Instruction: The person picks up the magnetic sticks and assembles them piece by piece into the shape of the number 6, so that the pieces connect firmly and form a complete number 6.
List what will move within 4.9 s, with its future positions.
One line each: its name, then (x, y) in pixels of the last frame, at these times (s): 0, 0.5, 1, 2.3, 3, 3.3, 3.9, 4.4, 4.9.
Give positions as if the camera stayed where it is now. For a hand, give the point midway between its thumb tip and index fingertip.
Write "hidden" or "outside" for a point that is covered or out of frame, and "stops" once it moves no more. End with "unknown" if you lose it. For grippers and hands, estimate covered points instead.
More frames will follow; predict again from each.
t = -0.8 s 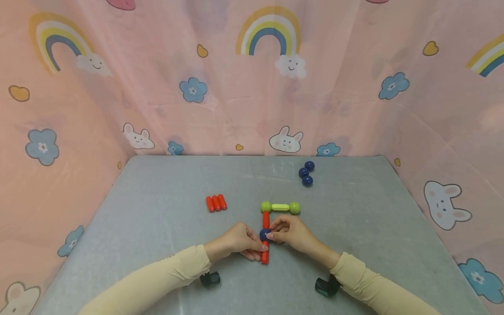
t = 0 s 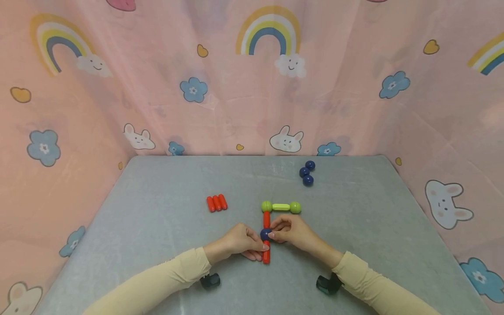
blue magnetic ball: (308, 181) (308, 181) (308, 180) (311, 184) (282, 226) (270, 257) (266, 270) stops
right hand: (278, 230) (309, 185) (316, 177) (318, 182) (291, 224) (277, 253) (275, 266) (275, 264) (290, 232)

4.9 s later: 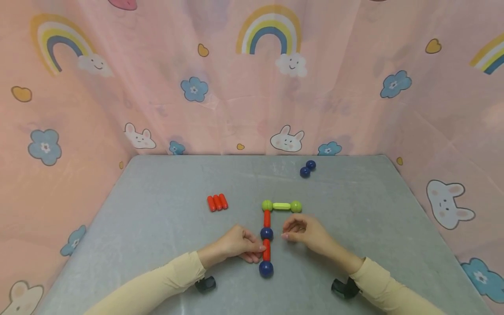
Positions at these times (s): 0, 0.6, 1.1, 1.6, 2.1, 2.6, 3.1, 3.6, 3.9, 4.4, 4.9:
magnetic stick-and-ball assembly: (267, 219) (267, 218) (267, 218) (267, 218) (265, 215) (264, 208) stops
red magnetic stick: (266, 250) (266, 250) (267, 251) (266, 250) (265, 247) (264, 237) stops
blue magnetic ball: (266, 270) (266, 270) (267, 270) (267, 269) (266, 265) (264, 254) stops
left hand: (271, 250) (271, 261) (271, 266) (272, 269) (271, 265) (269, 255) stops
right hand: (290, 232) (301, 204) (301, 205) (301, 204) (300, 202) (298, 197) (292, 191) (251, 189) (238, 194) (231, 199) (232, 201)

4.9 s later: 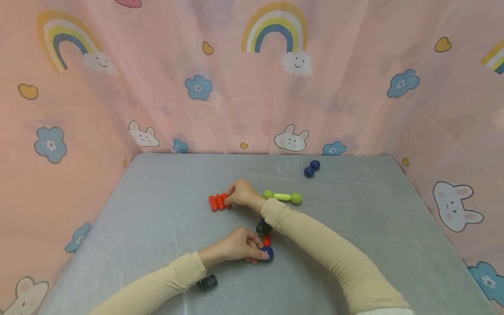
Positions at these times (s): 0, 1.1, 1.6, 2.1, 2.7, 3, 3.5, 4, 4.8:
red magnetic stick: (226, 201) (273, 207) (283, 222) stops
right hand: (235, 201) (282, 208) (291, 222) (289, 224) (290, 224) (290, 224) (291, 219) (283, 210) (255, 198)

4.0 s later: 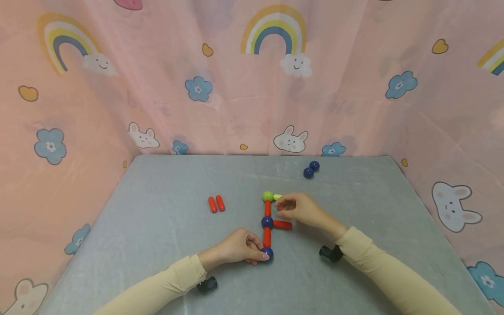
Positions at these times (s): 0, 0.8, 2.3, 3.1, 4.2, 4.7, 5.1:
red magnetic stick: (220, 203) (220, 203) (221, 203) (221, 203) (226, 199) (244, 205) (263, 221)
right hand: (283, 211) (255, 199) (230, 198) (229, 201) (235, 200) (253, 206) (270, 222)

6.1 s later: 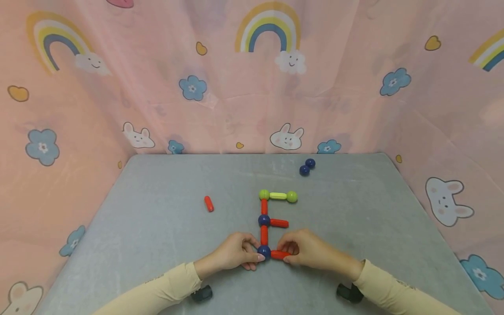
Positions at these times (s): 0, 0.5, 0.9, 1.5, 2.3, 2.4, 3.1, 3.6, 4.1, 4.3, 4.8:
left hand: (270, 253) (270, 254) (270, 254) (270, 253) (276, 219) (278, 218) (284, 220) stops
right hand: (287, 255) (287, 255) (286, 256) (287, 254) (312, 187) (314, 183) (319, 159) (316, 159) (317, 160) (318, 160) (323, 160)

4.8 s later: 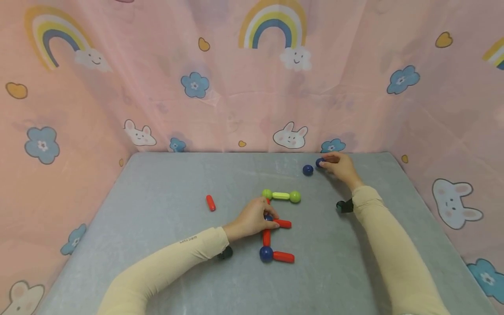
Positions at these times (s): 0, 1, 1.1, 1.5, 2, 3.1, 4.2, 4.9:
blue magnetic ball: (320, 163) (315, 197) (311, 202) (301, 216) (298, 222) (298, 224) (297, 224) hidden
left hand: (285, 223) (286, 220) (286, 220) (286, 221) (286, 220) (286, 221) (285, 249) (279, 251)
right hand: (327, 160) (321, 194) (318, 199) (308, 213) (305, 218) (303, 220) (302, 216) (245, 191)

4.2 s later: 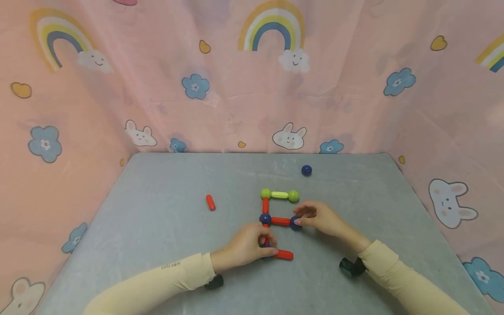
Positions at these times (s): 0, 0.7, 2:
left hand: (283, 248) (278, 250) (271, 251)
right hand: (301, 215) (244, 190) (218, 203)

